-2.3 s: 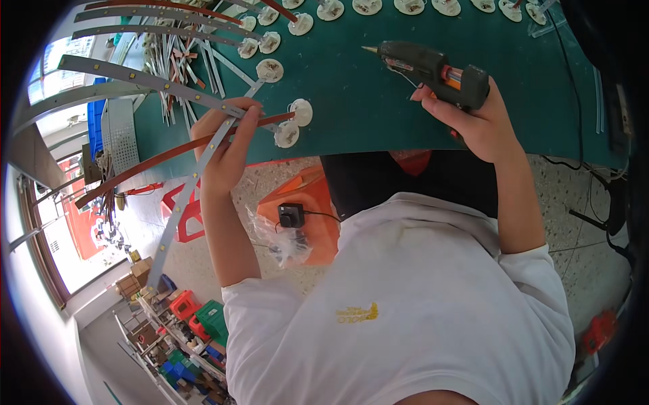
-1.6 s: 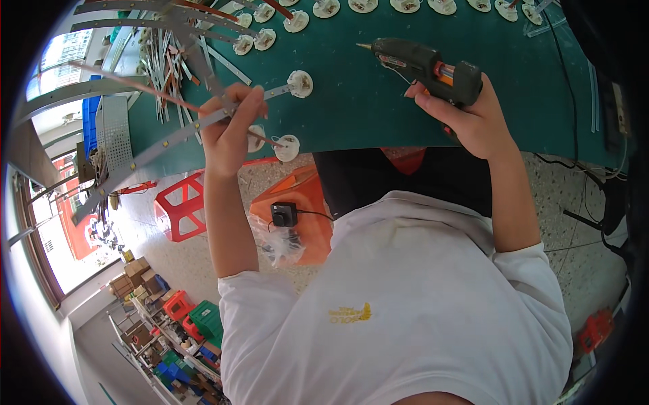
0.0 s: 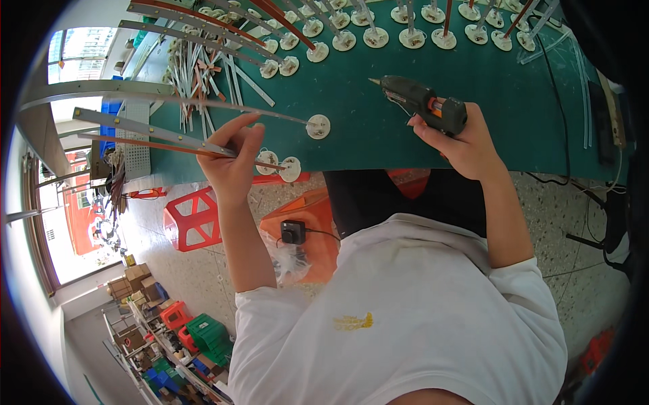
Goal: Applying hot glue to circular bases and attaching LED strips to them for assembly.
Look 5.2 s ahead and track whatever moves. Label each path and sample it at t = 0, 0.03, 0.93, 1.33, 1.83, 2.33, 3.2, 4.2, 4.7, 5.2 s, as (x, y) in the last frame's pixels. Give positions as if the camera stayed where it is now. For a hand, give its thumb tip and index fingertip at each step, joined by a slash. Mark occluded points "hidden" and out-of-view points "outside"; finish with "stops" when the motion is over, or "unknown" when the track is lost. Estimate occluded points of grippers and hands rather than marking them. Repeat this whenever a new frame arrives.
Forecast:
dark hot glue gun: (426, 103) (427, 103) (430, 101) (431, 101) (427, 105) (427, 107) (380, 155) (366, 161) stops
LED strip on round white base: (216, 104) (216, 104) (216, 104) (216, 104) (216, 104) (220, 100) (237, 116) (232, 119) (232, 120) (233, 112)
LED strip on round white base: (182, 150) (182, 149) (193, 129) stops
LED strip on round white base: (172, 137) (172, 135) (183, 118) (179, 137) stops
left hand: (257, 128)/(251, 115) (255, 128)/(251, 117) (224, 110)/(236, 104) (199, 157)/(205, 102) (279, 166)/(259, 157) (315, 128)/(301, 116) (308, 129)/(307, 130) stops
right hand: (418, 130)/(414, 123) (419, 129)/(415, 122) (426, 131)/(422, 125) (426, 132)/(422, 123) (423, 132)/(419, 125) (422, 135)/(418, 124) (384, 179)/(392, 169) (376, 177)/(382, 170) stops

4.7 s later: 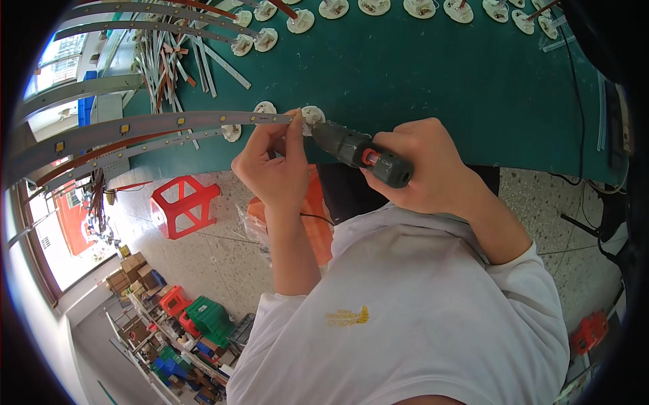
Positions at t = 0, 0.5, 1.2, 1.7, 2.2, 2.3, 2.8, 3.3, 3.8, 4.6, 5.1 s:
dark hot glue gun: (360, 152) (363, 149) (366, 146) (365, 144) (368, 135) (366, 135) (368, 140) (370, 135) (371, 140) (367, 132) (367, 130)
LED strip on round white base: (195, 119) (195, 110) (191, 115) (201, 112) (188, 117) (190, 121) (186, 115) (184, 121) (183, 118) (192, 104) (195, 106)
left hand: (294, 116)/(292, 114) (295, 116)/(292, 114) (308, 111)/(301, 112) (292, 103)/(282, 111) (280, 96)/(280, 89) (277, 98)/(281, 88) (277, 101)/(286, 92) (279, 101)/(285, 91) (278, 99)/(286, 91) (284, 92)/(290, 84) (283, 91)/(288, 83)
right hand: (371, 170)/(382, 162) (372, 168)/(385, 162) (379, 168)/(393, 162) (377, 165)/(391, 159) (378, 158)/(392, 153) (377, 158)/(392, 155) (376, 159)/(395, 158) (375, 157)/(388, 157) (378, 161)/(395, 160) (377, 157)/(389, 155) (379, 156)/(389, 154)

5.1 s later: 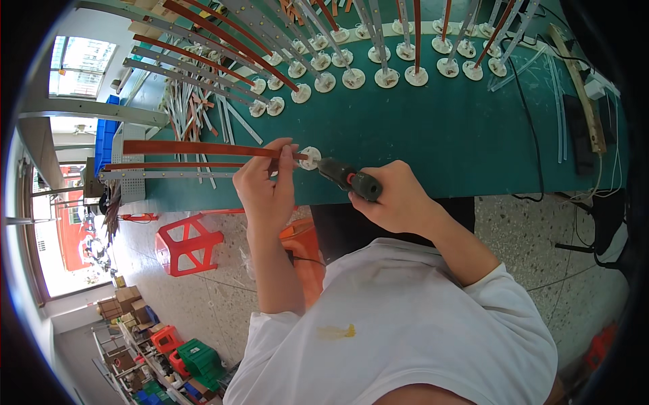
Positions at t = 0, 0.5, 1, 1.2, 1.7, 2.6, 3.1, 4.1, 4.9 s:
dark hot glue gun: (347, 177) (425, 122) (426, 128) (421, 131) (423, 135) (423, 134) (421, 136) stops
LED strip on round white base: (225, 150) (221, 113) (262, 63) (266, 57) (302, 69) stops
LED strip on round white base: (190, 165) (190, 165) (190, 165) (190, 165) (187, 168) (221, 163) stops
LED strip on round white base: (174, 175) (174, 175) (174, 175) (174, 175) (174, 175) (168, 172) (191, 163) (177, 170) (176, 166)
left hand: (286, 147)/(290, 141) (278, 118)/(276, 117) (311, 83)/(308, 85) (320, 87)/(309, 85) (256, 171)/(249, 170) (230, 171)/(220, 168) (256, 160)/(255, 160) (241, 169)/(237, 168) (250, 176)/(238, 171)
right hand: (355, 197)/(364, 195) (413, 156)/(410, 150) (418, 154)/(416, 150) (414, 156)/(411, 153) (415, 157)/(411, 154) (415, 155)/(412, 153) (413, 157)/(411, 154) stops

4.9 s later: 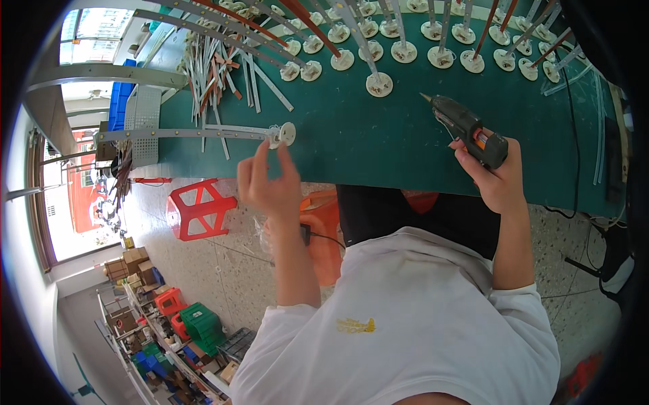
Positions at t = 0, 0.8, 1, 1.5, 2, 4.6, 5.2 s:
dark hot glue gun: (469, 129) (467, 129) (468, 130) (466, 130) (458, 142) (410, 143) (411, 144)
LED strip on round white base: (241, 129) (240, 120) (232, 112) (249, 117) (300, 142) (332, 90) (325, 90)
left hand: (276, 146)/(263, 140) (301, 139)/(296, 133) (309, 139)/(305, 133) (320, 150)/(316, 139) (350, 164)/(351, 149) (382, 169)/(364, 147) (380, 170)/(362, 147)
right hand: (460, 152)/(457, 146) (460, 153)/(457, 148) (461, 152)/(458, 147) (460, 153)/(457, 148) (456, 165)/(454, 161) (408, 168)/(413, 167) (409, 168)/(417, 171)

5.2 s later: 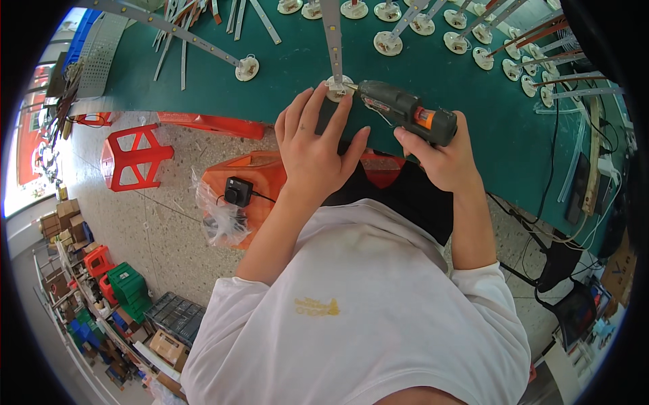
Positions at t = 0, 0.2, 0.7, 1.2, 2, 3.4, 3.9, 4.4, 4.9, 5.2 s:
dark hot glue gun: (405, 109) (401, 109) (400, 112) (397, 114) (399, 117) (437, 119) (442, 124) (437, 121) (433, 127) (429, 129)
LED strip on round white base: (332, 28) (323, 25) (243, 29) (237, 43) (239, 57) outside outside (353, 9) stops
LED strip on round white base: (180, 32) (180, 32) (180, 32) (180, 32) (180, 32) (180, 32) (180, 32) (180, 32) (156, 24) (168, 25)
left hand: (360, 130)/(349, 99) (352, 127)/(346, 100) (340, 120)/(342, 106) (333, 118)/(337, 108) (331, 117)/(335, 110) (346, 73)/(350, 38) (353, 72)/(357, 41) (309, 126)/(305, 97) (282, 111)/(266, 66) (284, 111)/(271, 70)
right hand: (398, 134)/(403, 138) (395, 134)/(402, 136) (394, 138)/(409, 140) (397, 141)/(412, 147) (402, 144)/(416, 150) (428, 144)/(428, 145) (435, 143)/(434, 142) (433, 142)/(428, 135) (427, 147)/(425, 145) (425, 150)/(423, 145)

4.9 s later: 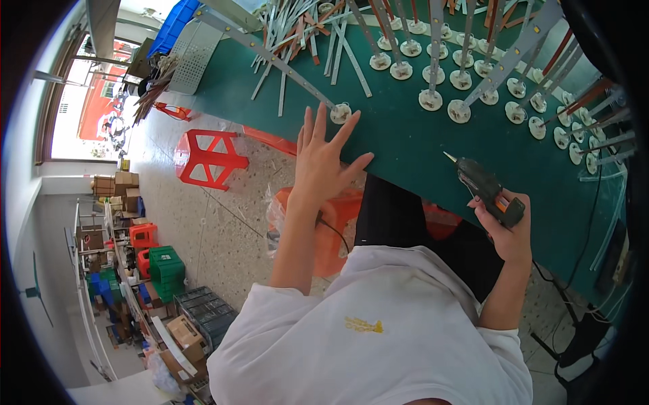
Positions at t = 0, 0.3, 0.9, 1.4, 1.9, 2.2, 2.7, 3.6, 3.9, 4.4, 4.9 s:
dark hot glue gun: (488, 190) (484, 192) (434, 183) (435, 182) (435, 183) (433, 182) (435, 180) (436, 178) (436, 179) (436, 180) (441, 179)
LED strip on round white base: (274, 61) (283, 66) (326, 98) (332, 99) (332, 101) (334, 101) (333, 100) (319, 104) (317, 93) (314, 109) (312, 111)
left hand: (365, 155)/(356, 114) (367, 157)/(360, 118) (401, 203)/(397, 163) (401, 201)/(394, 166) (402, 201)/(396, 164) (404, 205)/(400, 163) (399, 204)/(400, 165) (397, 166)/(386, 118) (396, 162)/(377, 116) (383, 168)/(393, 124) (381, 168)/(394, 116)
right hand: (480, 208)/(478, 206) (478, 210)/(477, 206) (438, 203)/(449, 203) (436, 202)/(448, 205) (435, 202)/(446, 205) (433, 202)/(446, 206) (435, 200)/(447, 204) (437, 201)/(446, 202) (436, 202)/(446, 202) (436, 205)/(446, 201) (438, 203)/(454, 205)

